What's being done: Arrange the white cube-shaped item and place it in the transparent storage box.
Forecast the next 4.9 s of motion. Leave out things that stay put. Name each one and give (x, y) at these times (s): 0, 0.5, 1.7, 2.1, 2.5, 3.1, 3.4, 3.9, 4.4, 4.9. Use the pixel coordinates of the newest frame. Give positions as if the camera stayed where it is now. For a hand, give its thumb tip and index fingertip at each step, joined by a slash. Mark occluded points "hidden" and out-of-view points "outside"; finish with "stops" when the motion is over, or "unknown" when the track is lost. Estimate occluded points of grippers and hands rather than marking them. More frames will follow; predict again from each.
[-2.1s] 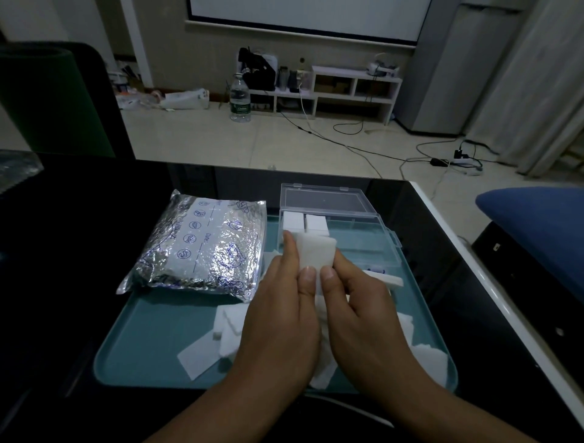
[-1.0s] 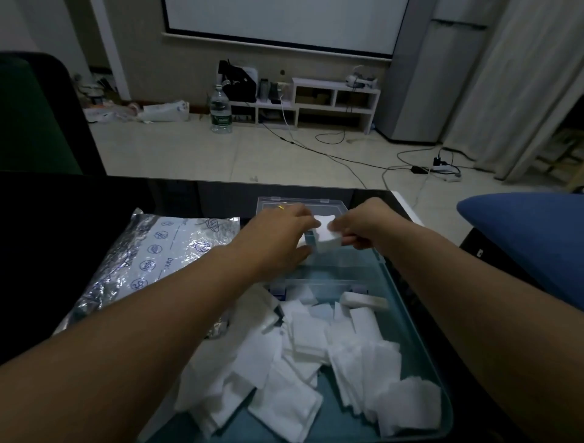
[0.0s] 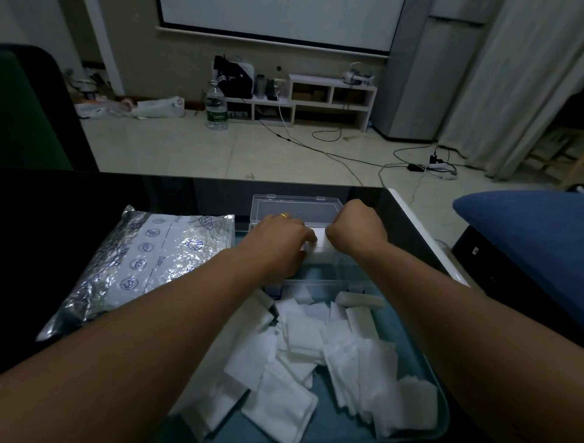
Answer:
stack of white cotton pads: hidden hidden (331, 288) (277, 355) (234, 325) (223, 321) (221, 322) (232, 324) (260, 337) (280, 321)
white cotton pad: hidden hidden hidden hidden hidden (293, 307) (292, 317) (297, 321) hidden hidden
left hand: (308, 247)/(320, 233) (307, 267)/(317, 257) (279, 304)/(282, 273) (298, 306)/(317, 305) (249, 275)/(268, 285) (217, 266)/(257, 283) (213, 267)/(255, 284) (217, 270)/(264, 286) (248, 273)/(293, 296) (278, 290)/(311, 287)
right hand: (334, 227)/(338, 226) (359, 250)/(351, 244) (332, 268)/(322, 293) (280, 309)/(264, 297) (292, 341)/(288, 308) (279, 324)/(291, 302) (295, 301)/(308, 331) (313, 281)/(281, 286) (255, 386)/(253, 273) (267, 366)/(279, 244)

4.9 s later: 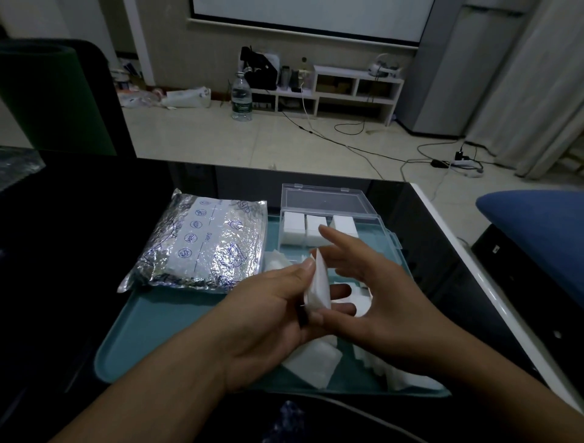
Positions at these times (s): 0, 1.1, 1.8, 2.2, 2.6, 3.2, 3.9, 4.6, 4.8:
stack of white cotton pads: (317, 285) (310, 296) (314, 294) (305, 295) (275, 285) (273, 284) (303, 294) (295, 290) (273, 288)
white cotton pad: hidden hidden hidden hidden (321, 302) (321, 280) hidden hidden hidden
left hand: (316, 260)/(342, 261) (317, 260)/(341, 268) (308, 265)/(337, 271) (319, 271)/(327, 255) (271, 239)/(293, 257) (271, 244)/(288, 252) (288, 251)/(324, 264) (309, 270)/(320, 250) (282, 251)/(294, 254)
right hand: (307, 317)/(318, 223) (304, 336)/(305, 235) (301, 329)/(310, 237) (297, 330)/(306, 234) (316, 311)/(315, 275) (337, 266)/(321, 266) (289, 334)/(298, 238) (302, 316)/(316, 224) (338, 289)/(332, 265)

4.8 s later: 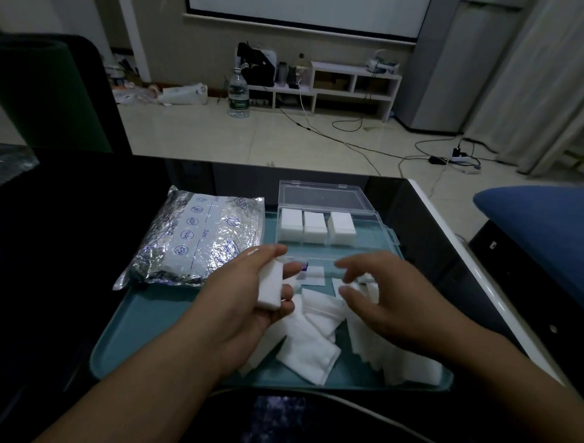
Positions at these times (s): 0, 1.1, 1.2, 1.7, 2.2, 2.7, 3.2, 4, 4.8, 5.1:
stack of white cotton pads: (270, 284) (266, 280) (273, 281) (292, 289) (300, 289) (271, 271) (264, 273) (264, 275) (294, 275) (288, 276)
white cotton pad: (346, 290) (330, 267) (326, 258) hidden hidden hidden hidden hidden hidden hidden
white cotton pad: (323, 311) (323, 311) (323, 311) (321, 311) (320, 311) (319, 310) (328, 290) (321, 311) (304, 274) (297, 277)
left hand: (280, 247)/(291, 250) (255, 234)/(285, 248) (259, 235)/(289, 247) (276, 244)/(312, 257) (287, 246)/(321, 249) (259, 233)/(290, 238) (253, 234)/(281, 239) (251, 236)/(278, 244) (272, 241)/(301, 241) (269, 240)/(294, 241)
right hand: (336, 285)/(330, 261) (322, 274)/(323, 246) (320, 264)/(323, 239) (302, 308)/(304, 233) (287, 331)/(298, 234) (307, 325)/(302, 280) (329, 286)/(323, 275) (310, 321)/(300, 291) (310, 273)/(310, 299) (308, 271)/(317, 323)

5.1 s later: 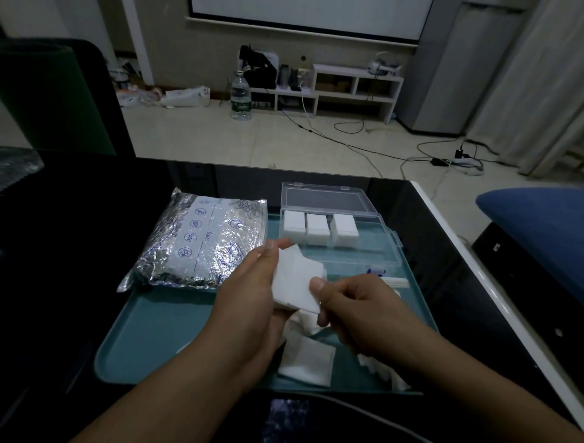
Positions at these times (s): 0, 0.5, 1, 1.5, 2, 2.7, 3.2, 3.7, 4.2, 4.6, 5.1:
stack of white cotton pads: (291, 279) (294, 287) (298, 290) (272, 271) (268, 275) (294, 284) (302, 290) (300, 294) (301, 295) (300, 292) (271, 270)
left hand: (273, 242)/(298, 243) (283, 248)/(308, 247) (287, 244)/(317, 249) (266, 233)/(288, 236) (260, 242)/(278, 239) (291, 248)/(310, 246) (304, 251)/(325, 256) (301, 255)/(327, 262) (311, 260)/(331, 260) (300, 249)/(328, 256) (267, 227)/(291, 238)
right hand: (312, 274)/(321, 326) (306, 285)/(310, 282) (290, 326)/(299, 244) (321, 288)/(327, 258) (306, 299)/(314, 298) (313, 284)/(308, 248) (301, 323)/(306, 234) (304, 325)/(305, 236) (302, 322)/(308, 234) (290, 329)/(301, 237) (306, 310)/(317, 284)

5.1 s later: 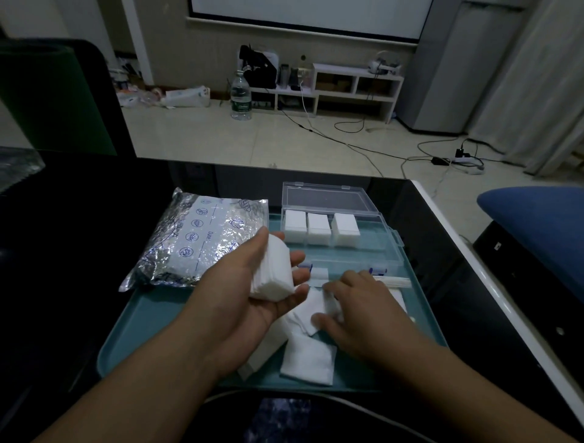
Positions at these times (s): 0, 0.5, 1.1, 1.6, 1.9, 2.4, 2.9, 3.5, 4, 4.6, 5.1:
stack of white cotton pads: (273, 269) (269, 273) (302, 296) (304, 290) (304, 291) (303, 292) (301, 296) (305, 299) (310, 312) (279, 286) (275, 281)
white cotton pad: (316, 311) (331, 287) hidden hidden hidden hidden hidden hidden hidden hidden hidden
white cotton pad: hidden hidden hidden hidden hidden hidden hidden hidden hidden (321, 308) (335, 264)
left hand: (269, 226)/(292, 238) (265, 232)/(285, 239) (305, 259)/(322, 257) (316, 261)/(331, 257) (307, 254)/(329, 257) (315, 265)/(326, 255) (338, 302)/(342, 270) (336, 303)/(341, 278) (333, 289)/(337, 270) (296, 251)/(301, 250) (270, 233)/(295, 245)
right hand: (308, 309)/(318, 283) (337, 263)/(335, 262) (316, 275)/(317, 246) (308, 323)/(308, 238) (309, 318)/(312, 235) (309, 326)/(310, 235) (303, 332)/(299, 244) (290, 336)/(291, 237) (285, 340)/(289, 243) (317, 304)/(323, 278) (344, 259)/(339, 243)

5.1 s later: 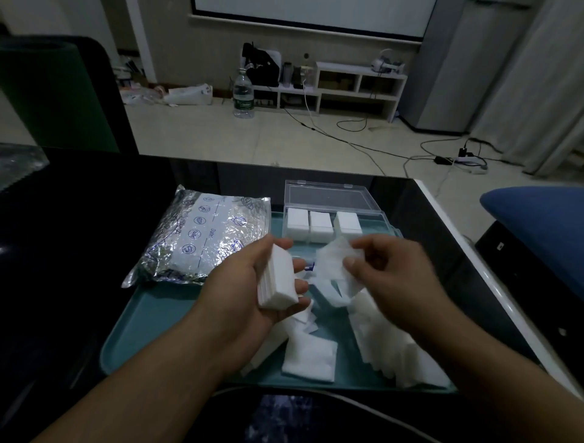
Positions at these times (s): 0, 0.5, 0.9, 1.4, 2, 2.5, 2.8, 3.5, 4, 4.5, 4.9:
stack of white cotton pads: (277, 279) (302, 294) (301, 294) (305, 307) (309, 300) (302, 298) (301, 294) (298, 302) (303, 302) stops
white cotton pad: (338, 262) (315, 282) (316, 279) (318, 274) (325, 282) (332, 278) (362, 247) hidden hidden hidden hidden
left hand: (273, 231)/(297, 242) (301, 249)/(322, 257) (297, 244)/(320, 251) (315, 262)/(336, 264) (316, 256)/(335, 259) (308, 255)/(328, 255) (304, 251)/(323, 251) (308, 259)/(325, 260) (310, 257)/(328, 257) (314, 253)/(328, 256) (307, 255)/(328, 257)
right hand: (346, 257)/(342, 241) (316, 277)/(325, 293) (331, 261)/(330, 286) (318, 284)/(312, 240) (334, 277)/(331, 272) (332, 272)/(330, 267) (384, 235)/(372, 224) (304, 317)/(309, 240) (306, 323)/(309, 266) (306, 328)/(313, 235) (309, 320)/(315, 230)

